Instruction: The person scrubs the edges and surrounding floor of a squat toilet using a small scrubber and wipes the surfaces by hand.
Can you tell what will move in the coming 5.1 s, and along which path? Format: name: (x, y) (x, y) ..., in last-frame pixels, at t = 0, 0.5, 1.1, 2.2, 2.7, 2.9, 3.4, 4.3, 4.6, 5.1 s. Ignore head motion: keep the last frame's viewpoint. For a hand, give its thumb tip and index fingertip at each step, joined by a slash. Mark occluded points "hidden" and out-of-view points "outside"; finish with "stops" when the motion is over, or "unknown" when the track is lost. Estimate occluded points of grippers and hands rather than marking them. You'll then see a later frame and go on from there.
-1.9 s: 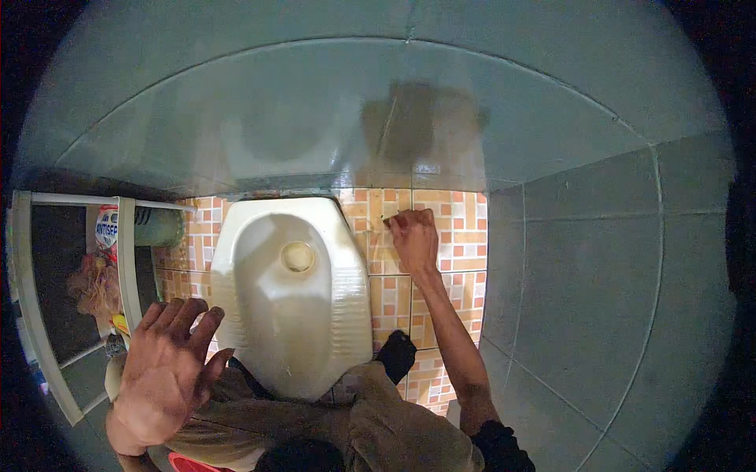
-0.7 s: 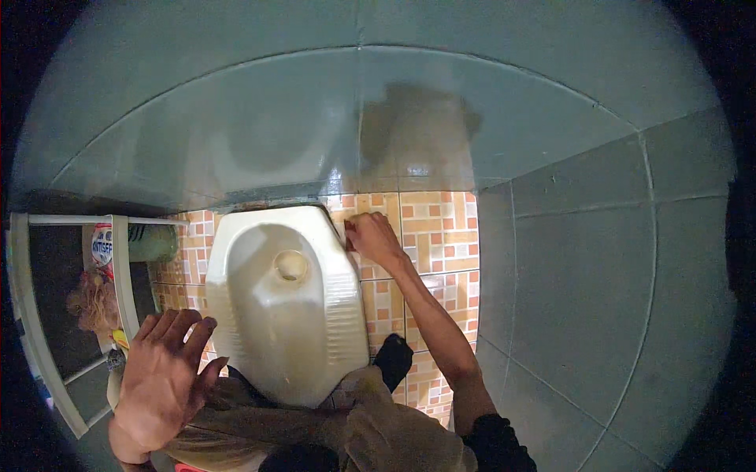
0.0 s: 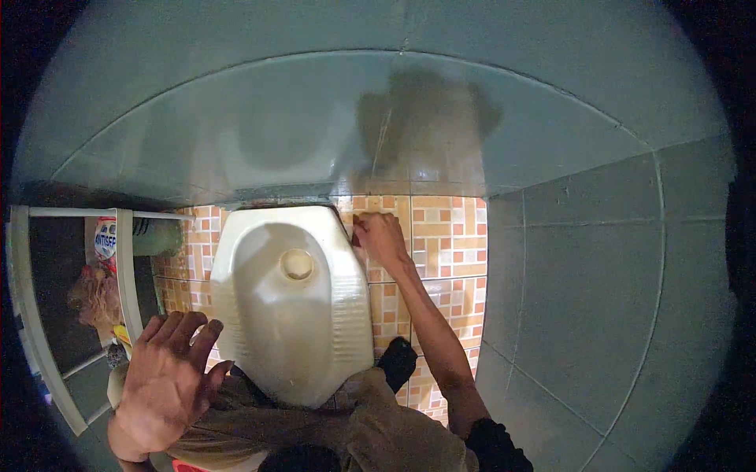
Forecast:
small dark red scrubber: (356, 232) (350, 205) (358, 220) (377, 277) (348, 214) (365, 250) (342, 206) (372, 201) (399, 225) (367, 220)
left hand: (222, 372)/(212, 330) (223, 369)/(216, 330) (226, 371)/(214, 328) (222, 374)/(210, 333) (226, 372)/(214, 332) (224, 371)/(212, 330) (223, 373)/(214, 333) (226, 375)/(214, 330) (228, 376)/(216, 334) (200, 388)/(185, 347)
right hand: (359, 229)/(359, 229) (353, 203)/(361, 210) (362, 220)/(369, 223) (374, 260)/(381, 260) (348, 214)/(355, 216) (370, 247)/(377, 248) (349, 206)/(348, 207) (368, 202)/(375, 208) (410, 229)/(411, 221) (371, 235)/(372, 211)

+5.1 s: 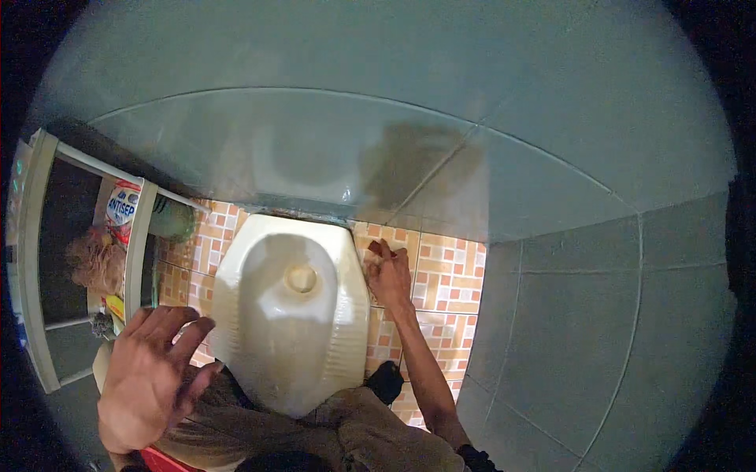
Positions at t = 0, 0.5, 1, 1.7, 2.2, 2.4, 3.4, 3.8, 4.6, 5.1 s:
small dark red scrubber: (376, 248) (375, 233) (374, 230) (374, 233) (374, 229) (372, 235) (372, 235) (372, 231) (369, 229) (386, 244)
left hand: (211, 373)/(207, 328) (221, 380)/(207, 337) stops
right hand: (377, 263)/(382, 241) (375, 239)/(381, 237) (370, 237)/(377, 236) (368, 240)/(376, 240) (370, 239)/(375, 239) (370, 243)/(373, 235) (375, 243)/(373, 233) (374, 239)/(376, 235) (372, 240)/(370, 229) (384, 244)/(389, 249)

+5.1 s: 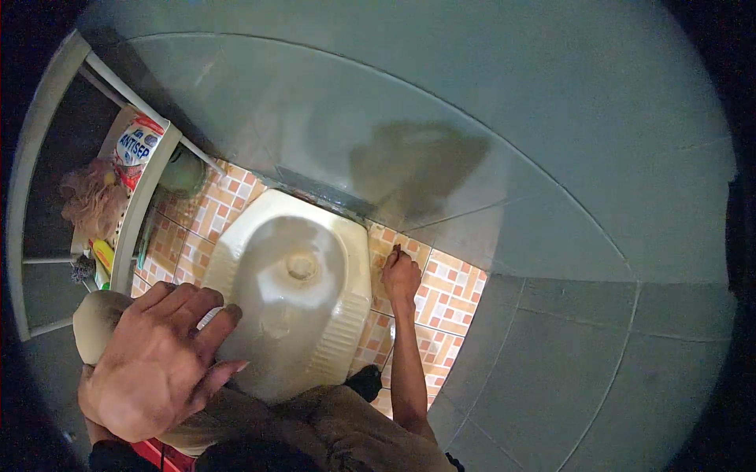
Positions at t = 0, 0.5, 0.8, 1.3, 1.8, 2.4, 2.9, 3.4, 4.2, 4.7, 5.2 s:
small dark red scrubber: (396, 250) (391, 252) (399, 235) (394, 245) (382, 279) (387, 275) (390, 256) (373, 229) (380, 238) (377, 236) (374, 229)
right hand: (394, 249)/(396, 255) (387, 256)/(392, 261) (393, 242)/(397, 248) (389, 252)/(394, 248) (380, 283)/(384, 282) (384, 278)/(387, 281) (389, 260)/(389, 261) (375, 233)/(378, 234) (383, 246)/(387, 248) (377, 243)/(384, 245) (375, 236)/(378, 236)

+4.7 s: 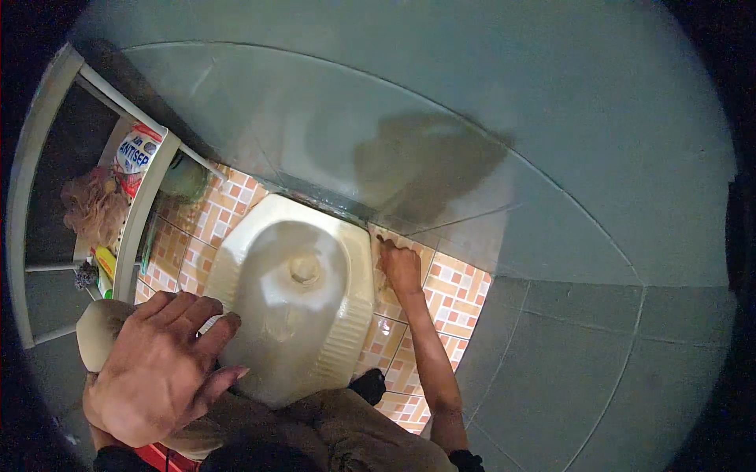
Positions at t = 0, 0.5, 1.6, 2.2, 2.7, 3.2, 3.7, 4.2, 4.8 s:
right hand: (381, 246)/(389, 249) (379, 239)/(382, 239) (374, 233)/(380, 238) (375, 231)/(383, 239) (384, 243)/(390, 253) (376, 233)/(383, 251) (375, 230)/(387, 245) (378, 236)/(388, 257) (378, 229)/(390, 241)

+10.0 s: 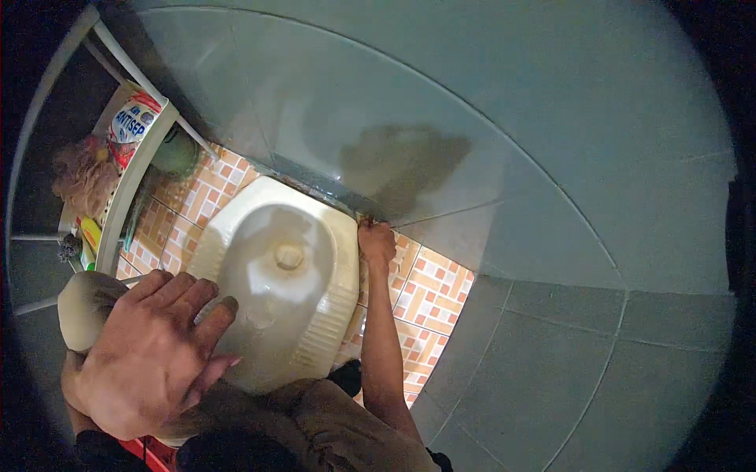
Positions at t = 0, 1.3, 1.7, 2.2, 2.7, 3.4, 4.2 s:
small dark red scrubber: (366, 222) (372, 240) (370, 228) (366, 223) (367, 222) (359, 218) (391, 234)
right hand: (364, 219)/(374, 233) (379, 252)/(376, 245) (369, 232)/(368, 225) (368, 235)/(369, 226) (376, 239)/(376, 227) (365, 231)/(367, 227) (390, 249)/(393, 236)

